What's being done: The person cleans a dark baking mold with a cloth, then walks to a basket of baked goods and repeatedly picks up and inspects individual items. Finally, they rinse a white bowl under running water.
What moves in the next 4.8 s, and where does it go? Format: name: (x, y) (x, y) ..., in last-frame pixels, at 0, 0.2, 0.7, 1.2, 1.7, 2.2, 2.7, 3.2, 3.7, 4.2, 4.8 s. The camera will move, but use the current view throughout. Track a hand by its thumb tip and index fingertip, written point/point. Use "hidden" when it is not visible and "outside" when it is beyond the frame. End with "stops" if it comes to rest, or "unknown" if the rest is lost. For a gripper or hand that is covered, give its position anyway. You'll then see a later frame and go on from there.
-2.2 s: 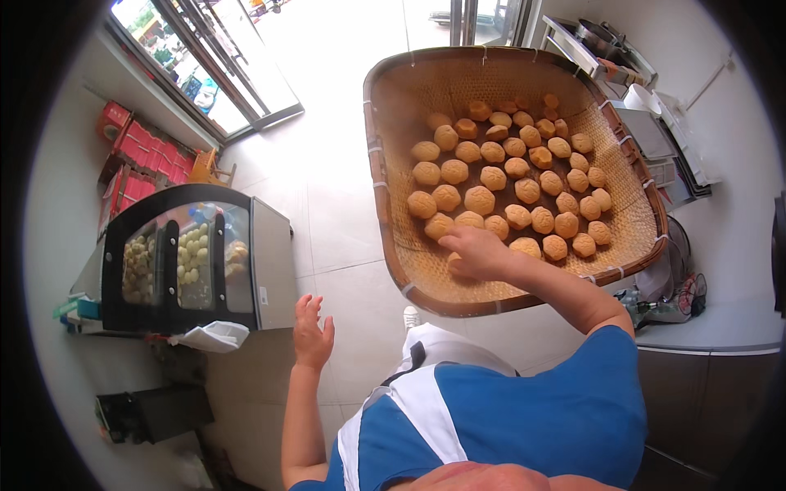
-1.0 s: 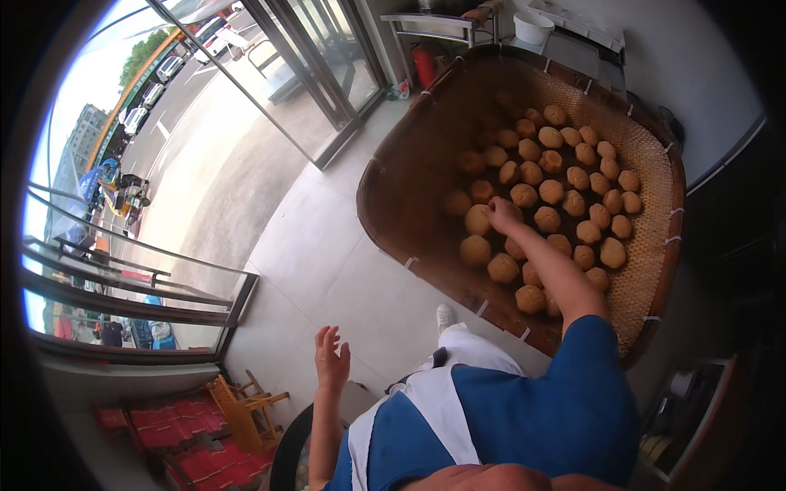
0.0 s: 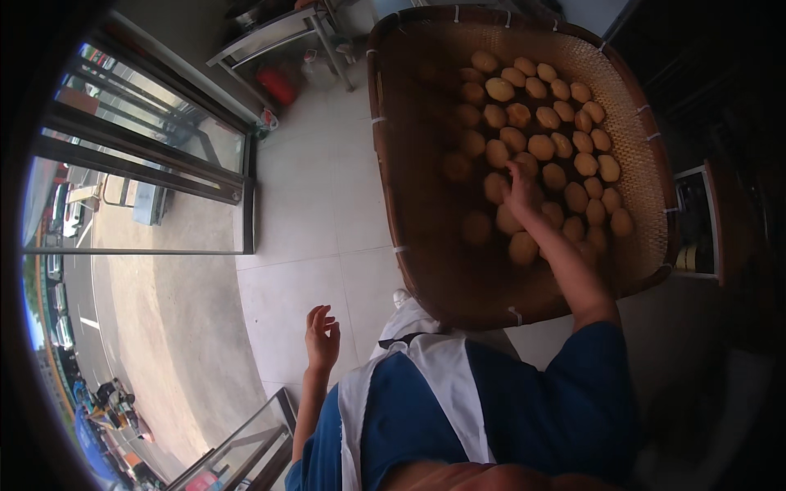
left hand: (333, 324)/(330, 308) (329, 315)/(327, 298) (338, 324)/(338, 304) (341, 326)/(341, 306) (349, 329)/(349, 308) (350, 345)/(346, 324) (321, 320)/(317, 302) (270, 283)/(267, 266) (257, 245)/(255, 230) (266, 184)/(269, 168) (269, 162)/(276, 148)
right hand: (503, 183)/(507, 163) (519, 181)/(522, 166) (447, 180)/(436, 156) (448, 153)/(438, 139) (440, 142)/(441, 138) (418, 108)/(421, 105) (469, 113)/(466, 102) (494, 92)/(496, 88) (467, 92)/(467, 90) (445, 73)/(447, 67) (459, 106)/(456, 91)

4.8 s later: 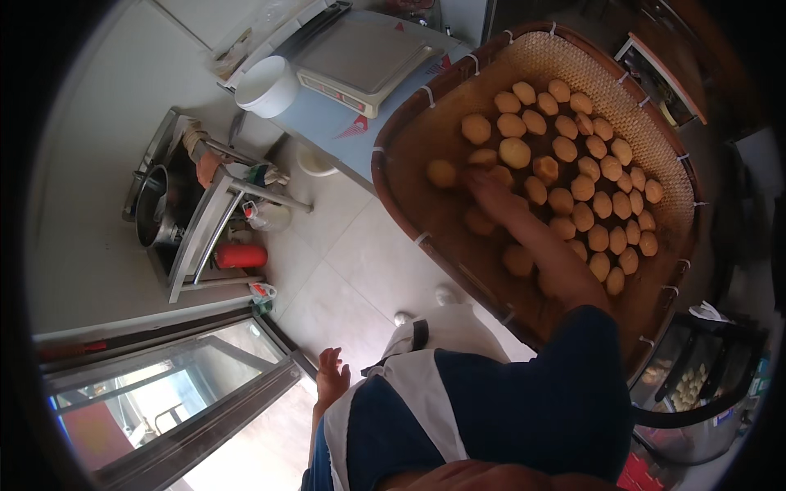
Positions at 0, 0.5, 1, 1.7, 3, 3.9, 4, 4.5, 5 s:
pale golden cracked-top cake: hidden hidden hidden hidden (480, 187) (331, 325) (324, 332) (313, 354) (291, 352)
left hand: (345, 367)/(339, 351) (350, 366)/(346, 349) (352, 369)/(347, 353) (357, 371)/(351, 354) (358, 368)/(353, 351) (307, 334)/(336, 289) (302, 341)/(326, 298) (293, 360)/(312, 318) (287, 372)/(277, 322)
right hand: (476, 190)/(462, 175) (476, 184)/(474, 175) (482, 161)/(473, 148) (501, 186)/(496, 167) (474, 196)/(472, 170) (366, 334)/(326, 298) (362, 338)/(323, 317) (346, 352)/(309, 349) (364, 370)/(316, 347)

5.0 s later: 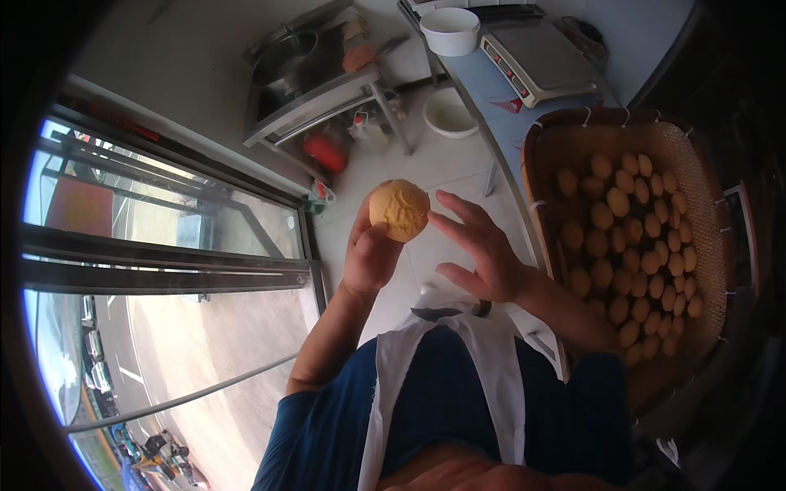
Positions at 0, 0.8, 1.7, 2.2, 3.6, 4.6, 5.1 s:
pale golden cracked-top cake: (398, 210) (433, 186) (574, 200) (598, 210) stops
left hand: (379, 224)/(394, 183) (405, 197)/(421, 167) (459, 235)/(460, 206) (452, 243)/(454, 216) (460, 249)/(468, 223) (467, 245)/(478, 224) (461, 242)/(472, 222)
right hand: (441, 271)/(432, 215) (466, 241)/(445, 209) (555, 210)/(577, 192) (582, 217)/(597, 202) (609, 286)/(621, 278) (579, 345)/(581, 340) (620, 350)/(632, 352)

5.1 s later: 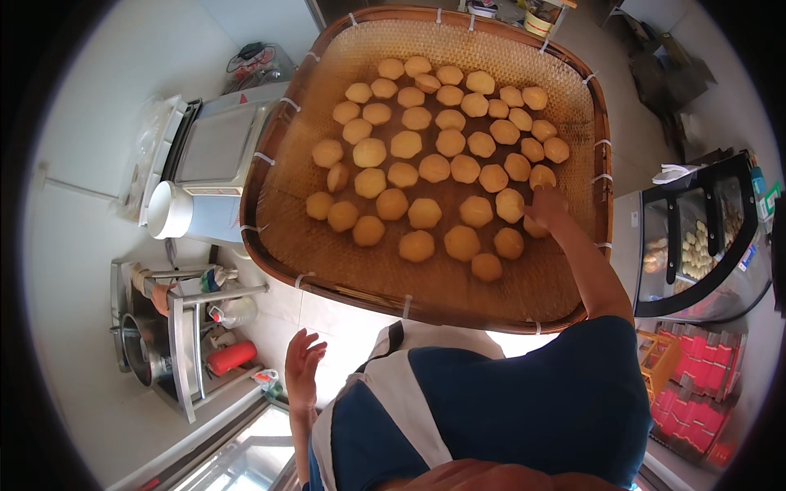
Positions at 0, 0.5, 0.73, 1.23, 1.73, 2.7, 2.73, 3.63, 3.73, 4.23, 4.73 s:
small golden-brown cake: (427, 82) (427, 82) (427, 82) (423, 88) (425, 84) (226, 363) (226, 366) (226, 382) stops
left hand: (314, 352)/(304, 330) (309, 357)/(297, 338) (313, 369)/(302, 353) (323, 368)/(313, 353) (314, 366)/(302, 351) (280, 346)/(234, 334) (281, 347)/(234, 336) (279, 360)/(230, 352) stops
right hand: (528, 211)/(540, 196) (438, 180)/(437, 157) (427, 145)/(434, 125) (417, 104)/(426, 87) (427, 94)/(431, 76) (268, 342)/(237, 339) (268, 344)/(238, 342) (266, 357)/(251, 359) (266, 357)/(251, 360) (267, 355)/(253, 360) (268, 353)/(245, 358)

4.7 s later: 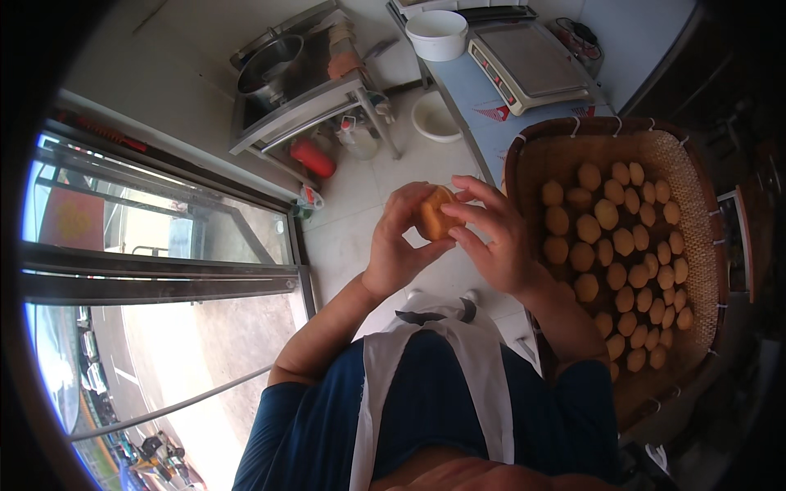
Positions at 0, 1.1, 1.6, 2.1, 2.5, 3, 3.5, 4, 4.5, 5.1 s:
small golden-brown cake: (437, 214) (424, 226) (426, 227) (432, 223) (433, 218) (442, 219) (538, 246) (662, 228) (661, 220) (687, 232)
left hand: (449, 243)/(434, 190) (442, 249)/(428, 199) (443, 251)/(428, 200) (443, 247)/(427, 196) (445, 246)/(426, 193) (445, 243)/(434, 197) (459, 226)/(466, 192) (474, 226)/(484, 209) (428, 232)/(435, 219) (404, 232)/(413, 223)
right hand: (458, 231)/(447, 210) (451, 240)/(443, 223) (453, 243)/(444, 227) (457, 249)/(438, 226) (467, 251)/(440, 221) (475, 245)/(439, 220) (459, 262)/(487, 193) (646, 219)/(651, 223) (646, 228)/(654, 214) (538, 160)/(546, 161)

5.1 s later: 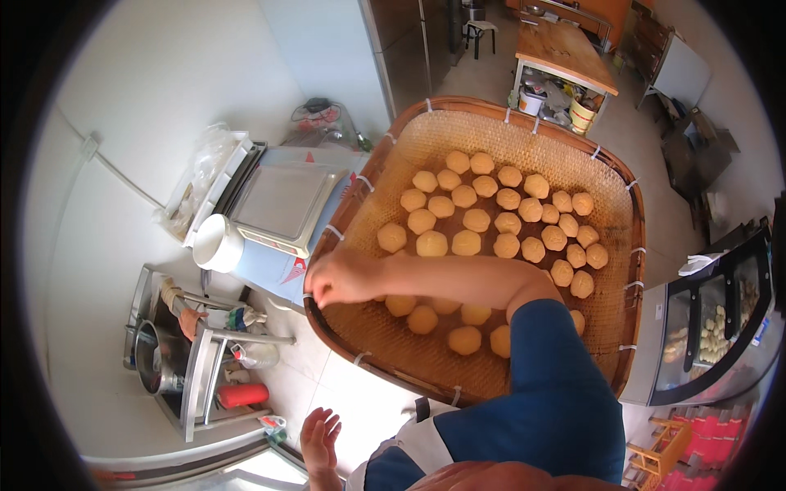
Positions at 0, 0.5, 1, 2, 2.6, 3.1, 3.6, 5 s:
white plastic bowl: (217, 243) (217, 243) (217, 243) (149, 343) (140, 356) (143, 346) (161, 349) (154, 350)
left hand: (318, 422)/(319, 409) (286, 482)/(283, 474) (256, 482)/(254, 477) (141, 374)/(144, 370) (146, 377)/(151, 375) (148, 365)/(153, 367) stops
right hand: (322, 308)/(328, 300) (295, 394)/(290, 387) (248, 362)/(239, 347) (152, 326)/(155, 321) (158, 313)/(153, 311) (165, 311)/(163, 313) (178, 345)/(181, 346) (210, 319)/(200, 306)

